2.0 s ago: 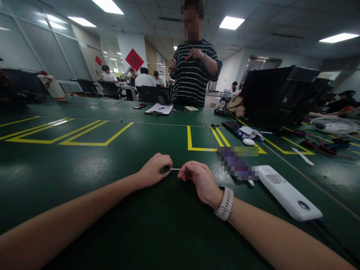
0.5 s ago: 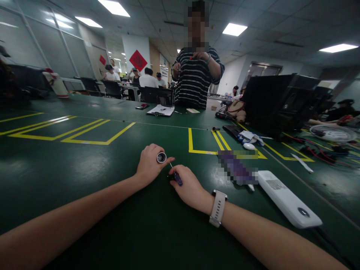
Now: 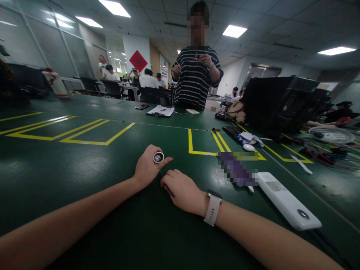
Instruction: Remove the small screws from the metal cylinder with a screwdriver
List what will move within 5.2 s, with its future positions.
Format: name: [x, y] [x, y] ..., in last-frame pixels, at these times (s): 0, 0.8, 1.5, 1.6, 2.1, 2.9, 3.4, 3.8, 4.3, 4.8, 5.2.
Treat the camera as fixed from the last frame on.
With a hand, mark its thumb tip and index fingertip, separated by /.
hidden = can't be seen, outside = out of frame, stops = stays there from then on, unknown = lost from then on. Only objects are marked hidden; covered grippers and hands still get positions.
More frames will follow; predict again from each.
small metal cylinder: [158, 157] [149, 156] [160, 168] [161, 168] [168, 177] [166, 182] [167, 182] [163, 179] stops
purple-handled screwdriver: [165, 180] [203, 179] [202, 189] [202, 191] [200, 210] [192, 217] [191, 216] [201, 190] [196, 192] [198, 203] [207, 206]
left hand: [172, 157]/[162, 156] [164, 157]/[159, 151] [161, 172]/[165, 159] [161, 173]/[166, 160] [169, 182]/[174, 167] [171, 180]/[175, 175] [172, 179]/[176, 175] [168, 175]/[172, 170] [168, 176]/[173, 170] [170, 173]/[174, 169] [172, 175]/[174, 168]
right hand: [168, 189]/[162, 189] [196, 166]/[195, 183] [187, 178]/[191, 198] [188, 179]/[191, 199] [188, 208]/[184, 209] [179, 217]/[174, 215] [180, 214]/[176, 215] [190, 181]/[185, 193] [184, 187]/[181, 198] [186, 194]/[187, 211] [194, 196]/[186, 203]

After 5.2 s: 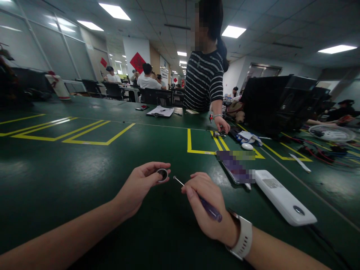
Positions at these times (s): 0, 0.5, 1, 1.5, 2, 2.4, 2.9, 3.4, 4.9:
small metal cylinder: [162, 175] [165, 178] [166, 180] [166, 180] [168, 181] [167, 181] [159, 167] [161, 169] [165, 171]
purple-handled screwdriver: [201, 200] [195, 205] [189, 211] [187, 216] [186, 217] [186, 217] [192, 187] [192, 187] [201, 188]
left hand: [168, 172]/[170, 166] [170, 178]/[173, 167] [172, 179]/[175, 169] [172, 178]/[175, 169] [173, 179]/[176, 169] [172, 178]/[176, 170] [163, 168]/[162, 159] [165, 170]/[164, 161] [169, 173]/[168, 163]
right hand: [189, 191]/[181, 198] [184, 199]/[177, 205] [178, 204]/[170, 205] [176, 204]/[171, 205] [175, 205]/[170, 206] [176, 206]/[171, 207] [179, 181]/[175, 191] [180, 181]/[177, 193] [187, 179]/[183, 188]

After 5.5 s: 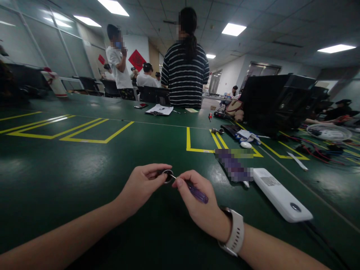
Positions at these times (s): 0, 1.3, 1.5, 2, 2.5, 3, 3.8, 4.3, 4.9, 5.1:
small metal cylinder: [167, 176] [165, 176] [165, 177] [164, 176] [164, 176] [161, 170] [160, 161] [160, 167] stops
purple-handled screwdriver: [190, 189] [185, 201] [185, 201] [181, 207] [182, 208] [185, 202] [187, 175] [182, 178] [178, 177] [177, 177]
left hand: [170, 176]/[173, 167] [168, 174]/[173, 165] [168, 175]/[173, 166] [168, 173]/[171, 167] [168, 173]/[171, 166] [167, 169]/[168, 162] [169, 165]/[166, 161] [170, 167]/[163, 169] stops
right hand: [178, 182]/[175, 186] [181, 201]/[175, 199] [181, 201]/[174, 203] [178, 205]/[170, 207] [179, 205]/[171, 207] [180, 202]/[173, 202] [180, 176]/[180, 174] [174, 175]/[170, 178] [176, 176]/[172, 178] [177, 177]/[173, 179]

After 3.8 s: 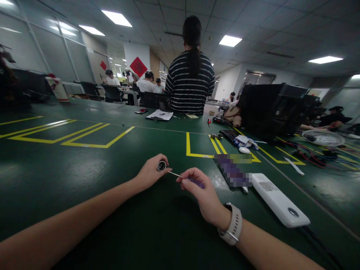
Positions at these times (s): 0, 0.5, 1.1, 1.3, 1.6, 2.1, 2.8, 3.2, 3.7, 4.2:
small metal cylinder: [161, 166] [161, 171] [161, 172] [161, 173] [161, 173] [161, 173] [164, 178] [163, 176] [161, 174] [161, 172]
purple-handled screwdriver: [188, 180] [184, 182] [180, 181] [179, 182] [178, 179] [179, 181] [180, 181] [181, 182] [182, 182] [175, 186]
left hand: [171, 170]/[167, 166] [171, 172]/[165, 174] [171, 173]/[165, 175] [170, 173]/[164, 176] [171, 174]/[164, 176] [171, 174]/[164, 177] [167, 178]/[166, 181] [162, 176]/[164, 180] [163, 175]/[164, 177] [165, 173]/[163, 175]
right hand: [182, 180]/[182, 179] [176, 179]/[172, 182] [179, 181]/[174, 183] [179, 181]/[175, 184] [182, 179]/[178, 180] [182, 179]/[178, 181] [184, 179]/[181, 181] [184, 180]/[182, 183] [184, 180]/[182, 184] [170, 188]/[165, 187]

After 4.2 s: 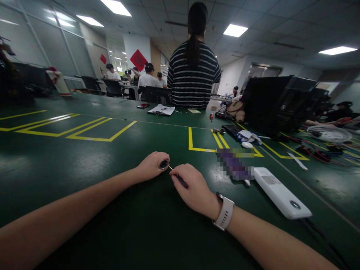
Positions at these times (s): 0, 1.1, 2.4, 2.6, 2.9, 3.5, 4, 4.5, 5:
purple-handled screwdriver: [179, 178] [181, 173] [179, 170] [178, 169] [179, 171] stops
right hand: [174, 179]/[169, 178] [175, 174]/[170, 173] [178, 170]/[174, 171] [180, 169]/[175, 170] [178, 171]/[174, 172] [179, 171]/[175, 173] [181, 170]/[177, 170] [183, 171]/[180, 173] [182, 171]/[179, 173]

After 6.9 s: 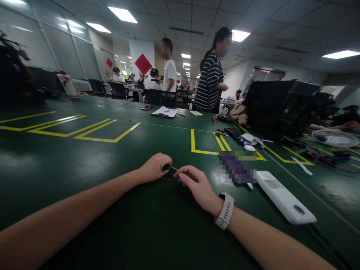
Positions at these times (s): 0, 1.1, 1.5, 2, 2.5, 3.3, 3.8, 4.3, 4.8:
small metal cylinder: [165, 167] [167, 170] [166, 168] [167, 170] [166, 169] [165, 162] [155, 148] [143, 138] [143, 138]
purple-handled screwdriver: [186, 175] [186, 176] [182, 170] [185, 178] [182, 172] [194, 177] [192, 170] [150, 189] [162, 170]
left hand: [168, 168]/[168, 170] [169, 169]/[168, 172] [169, 168]/[169, 171] [170, 170]/[168, 172] [168, 169]/[168, 171] [173, 166]/[168, 163] [169, 149]/[159, 149] [159, 137]/[151, 141] [160, 138]/[152, 142]
right hand: [180, 175]/[175, 176] [179, 178]/[175, 180] [184, 170]/[179, 172] [180, 178]/[174, 180] [183, 172]/[178, 174] [195, 160]/[195, 176] [185, 167]/[185, 171] [149, 207]/[146, 200] [163, 180]/[160, 181]

